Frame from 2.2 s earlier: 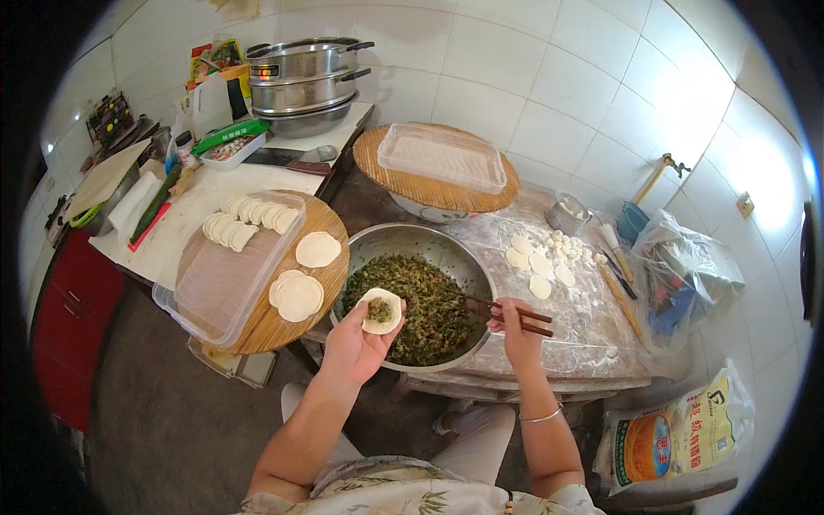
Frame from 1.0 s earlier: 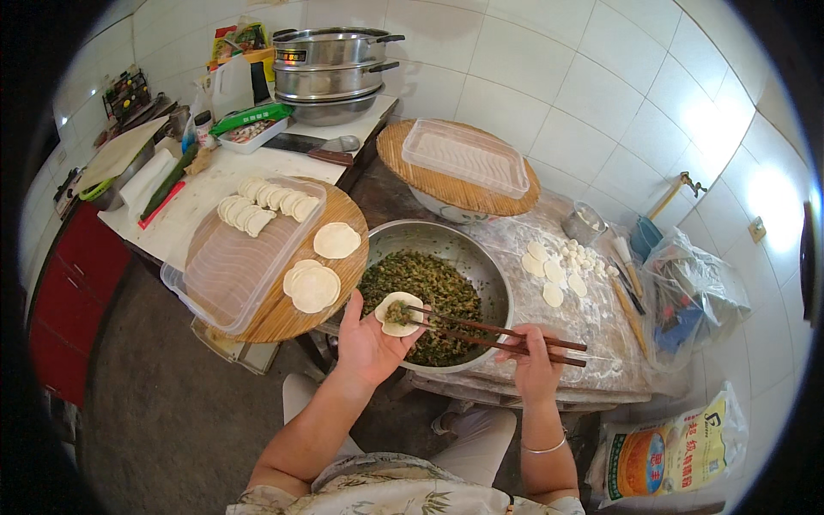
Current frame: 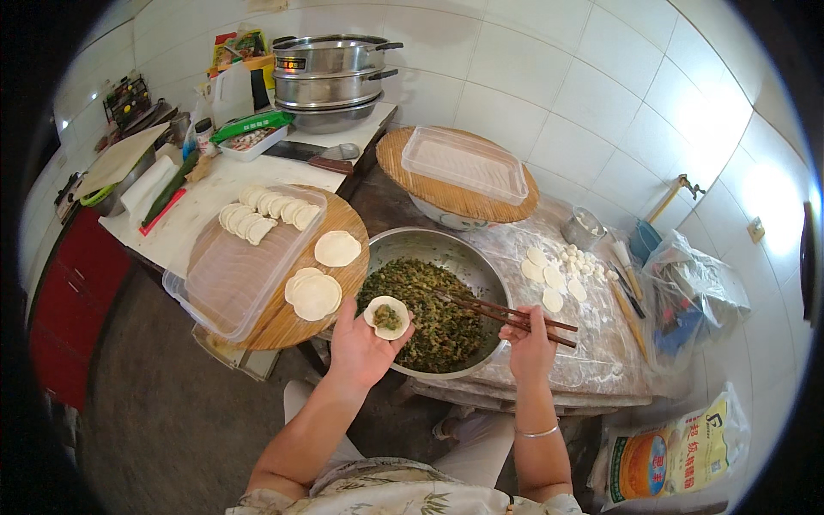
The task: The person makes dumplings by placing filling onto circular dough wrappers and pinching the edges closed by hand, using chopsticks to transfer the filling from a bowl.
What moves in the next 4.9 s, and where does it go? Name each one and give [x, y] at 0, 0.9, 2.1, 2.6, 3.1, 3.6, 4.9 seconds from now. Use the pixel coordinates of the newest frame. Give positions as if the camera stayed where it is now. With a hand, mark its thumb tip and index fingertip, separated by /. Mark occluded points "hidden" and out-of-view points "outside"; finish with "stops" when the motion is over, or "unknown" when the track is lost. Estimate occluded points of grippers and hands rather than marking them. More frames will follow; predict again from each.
pair of brown wooden chopsticks: [510, 317] [498, 348] [503, 347] [528, 333] [505, 332] [503, 336] [491, 350]
dumpling wrapper with filling: [386, 317] [412, 329] [410, 332] [391, 324] [386, 324] [383, 322] [404, 333]
left hand: [346, 297]/[392, 298] [358, 298]/[424, 306] [357, 300]/[421, 309] [344, 300]/[397, 303] [338, 301]/[390, 303] [336, 302]/[387, 301] [354, 303]/[415, 311]
right hand: [540, 310]/[524, 311] [540, 337]/[524, 341] [544, 331]/[526, 336] [546, 321]/[529, 325] [514, 318]/[502, 321] [511, 322]/[499, 325] [532, 341]/[516, 343]

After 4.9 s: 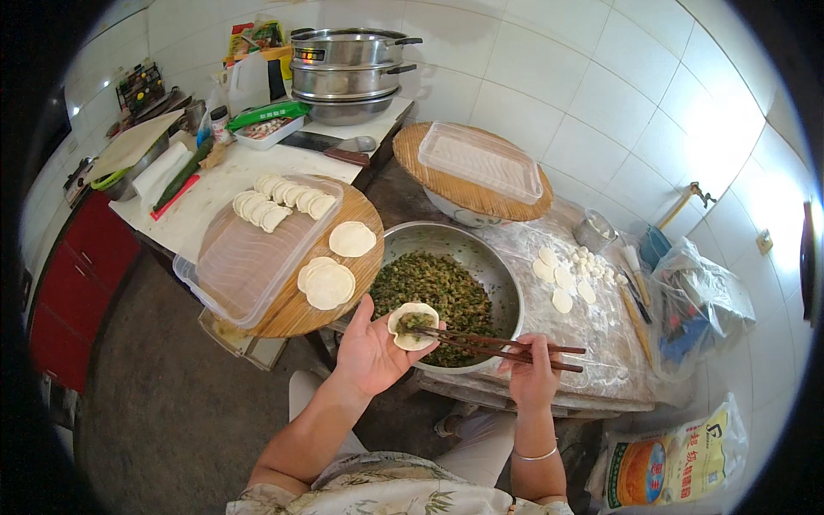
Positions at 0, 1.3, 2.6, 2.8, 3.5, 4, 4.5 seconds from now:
pair of brown wooden chopsticks: [500, 346] [457, 375] [500, 351] [532, 342] [504, 350] [503, 355] [516, 353]
right hand: [540, 339]/[524, 340] [476, 417]/[474, 403] [549, 345]/[531, 347] [562, 338]/[546, 341] [554, 355]/[540, 354] [550, 358]/[534, 358] [518, 342]/[512, 344]

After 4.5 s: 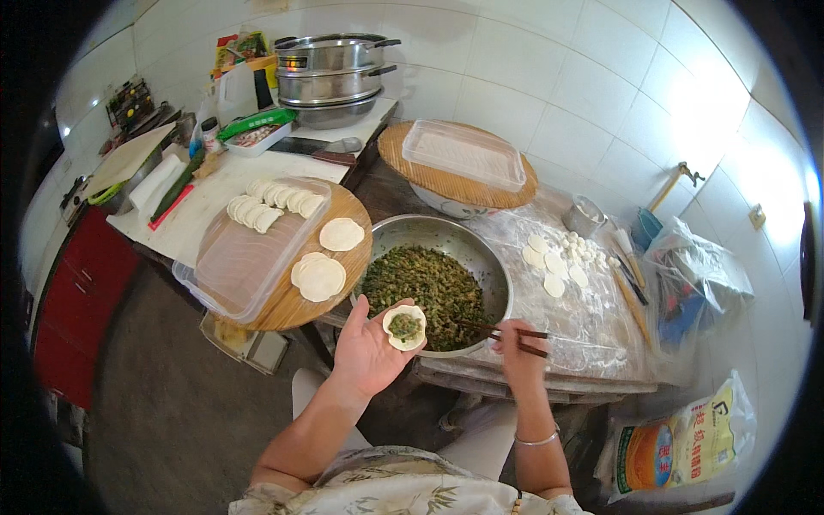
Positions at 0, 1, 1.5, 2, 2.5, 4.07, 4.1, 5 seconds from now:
dumpling wrapper with filling: [404, 327] [445, 352] [445, 353] [445, 367] [453, 380] [441, 376] stops
left hand: [360, 297]/[410, 300] [380, 316]/[456, 329] [380, 319]/[458, 333] [415, 342]/[463, 344] [451, 400]/[459, 359] [440, 388]/[446, 359] [441, 389]/[446, 359] [448, 392]/[450, 362]
right hand: [507, 325]/[502, 327] [423, 406]/[442, 362] [417, 409]/[430, 372] [437, 389]/[469, 333] [463, 395]/[454, 377] [472, 378]/[478, 367] [471, 378]/[478, 367] [466, 380]/[470, 373]

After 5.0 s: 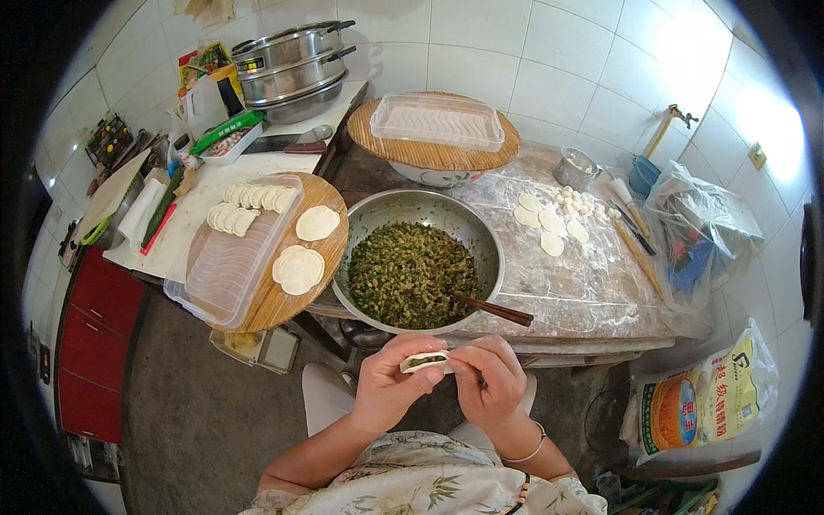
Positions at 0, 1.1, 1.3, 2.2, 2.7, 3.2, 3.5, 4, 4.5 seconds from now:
left hand: [438, 373]/[437, 340] [438, 372]/[438, 340] [440, 371]/[441, 339] [440, 366]/[439, 333] [446, 377]/[445, 334] [439, 372]/[437, 326] [436, 372]/[431, 322] [438, 369]/[432, 322] [431, 365]/[426, 324]
right hand: [455, 358]/[458, 351] [451, 355]/[455, 347] [454, 352]/[457, 347] [452, 346]/[453, 342] [455, 344]/[456, 342] [450, 345]/[451, 339] [449, 345]/[448, 340] [447, 343]/[447, 335] [438, 338]/[438, 333]

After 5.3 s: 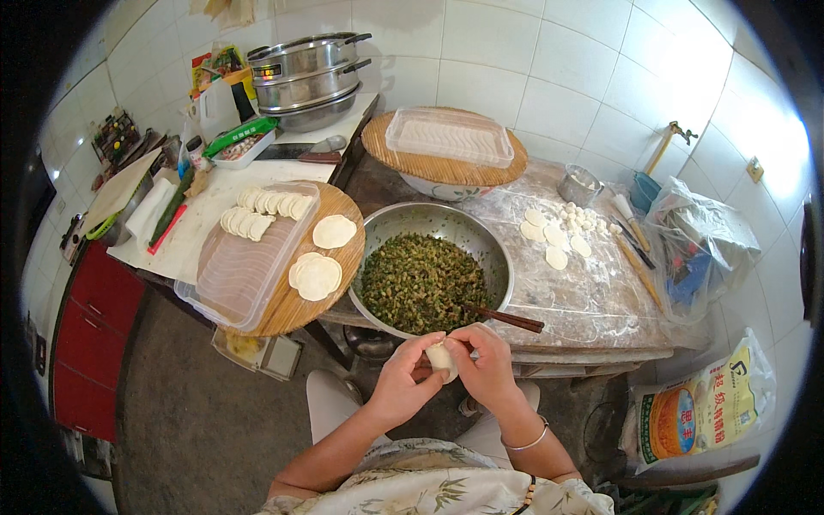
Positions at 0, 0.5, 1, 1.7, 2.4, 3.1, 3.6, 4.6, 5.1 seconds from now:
dumpling wrapper with filling: [440, 359] [440, 362] [439, 359] [435, 362] [426, 359] [421, 359] [411, 359] [281, 219] [280, 223]
left hand: [444, 374]/[440, 336] [442, 373]/[439, 338] [440, 374]/[440, 340] [442, 373]/[441, 343] [438, 367]/[434, 341] [434, 365]/[435, 345] [431, 363]/[429, 345] [286, 228]/[282, 217] [276, 216]/[278, 213]
right hand: [455, 340]/[452, 337] [451, 344]/[452, 341] [454, 346]/[454, 342] [455, 347]/[454, 343] [452, 346]/[452, 341] [449, 351]/[446, 344] [439, 352]/[439, 347] [448, 312]/[444, 303] [444, 313]/[442, 307]

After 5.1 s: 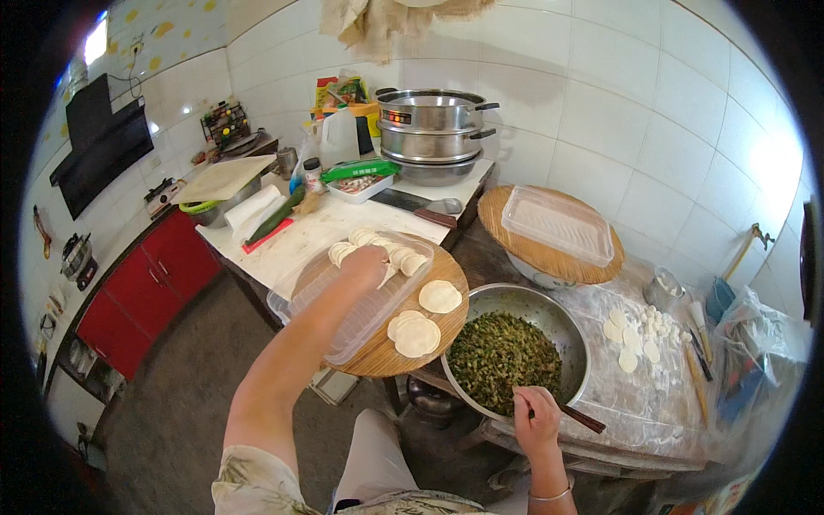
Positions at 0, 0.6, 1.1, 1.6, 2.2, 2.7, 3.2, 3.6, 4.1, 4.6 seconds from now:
pair of brown wooden chopsticks: [569, 411] [569, 411] [569, 411] [569, 411] [569, 411] [569, 411] [569, 411] [586, 397] [592, 373] [591, 371]
round dough wrapper: [439, 296] [439, 296] [439, 296] [438, 301] [492, 340] [520, 408] [499, 412] [463, 383] [471, 387] [471, 390]
left hand: [382, 263]/[384, 260] [441, 286]/[442, 285] [432, 284]/[432, 283] [428, 291]/[428, 283] [477, 332]/[487, 327] [495, 403]/[502, 401] [490, 393]/[501, 393] [450, 367]/[462, 360] [445, 369]/[470, 368] [445, 371]/[472, 372]
right hand: [518, 395]/[518, 389] [526, 420]/[526, 413] [561, 439]/[562, 433] [583, 417]/[590, 406] [562, 424]/[567, 425] [535, 411]/[532, 405] [534, 417]/[528, 415] [574, 392]/[576, 389] [594, 363]/[591, 366] [602, 357]/[590, 363]

